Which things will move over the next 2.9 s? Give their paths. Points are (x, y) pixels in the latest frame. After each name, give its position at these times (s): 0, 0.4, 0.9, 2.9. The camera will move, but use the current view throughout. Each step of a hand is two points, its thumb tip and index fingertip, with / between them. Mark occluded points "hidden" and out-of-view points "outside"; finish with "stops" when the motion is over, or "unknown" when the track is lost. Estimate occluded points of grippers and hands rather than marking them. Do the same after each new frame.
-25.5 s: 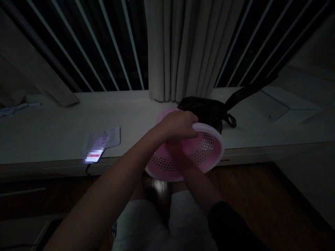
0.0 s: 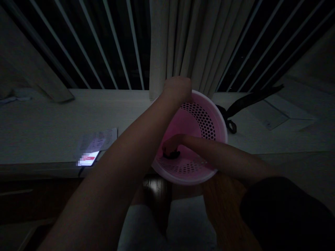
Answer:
pink perforated plastic wastebasket: (187, 137) (182, 139) hidden (173, 151)
small dark cleaning cloth: (172, 154) (174, 157) (172, 160) (169, 164)
left hand: (194, 104)/(186, 91) (183, 106)/(176, 97) unknown
right hand: (169, 157)/(168, 157) (170, 161)/(171, 161) (169, 163)/(171, 163) (165, 165)/(168, 167)

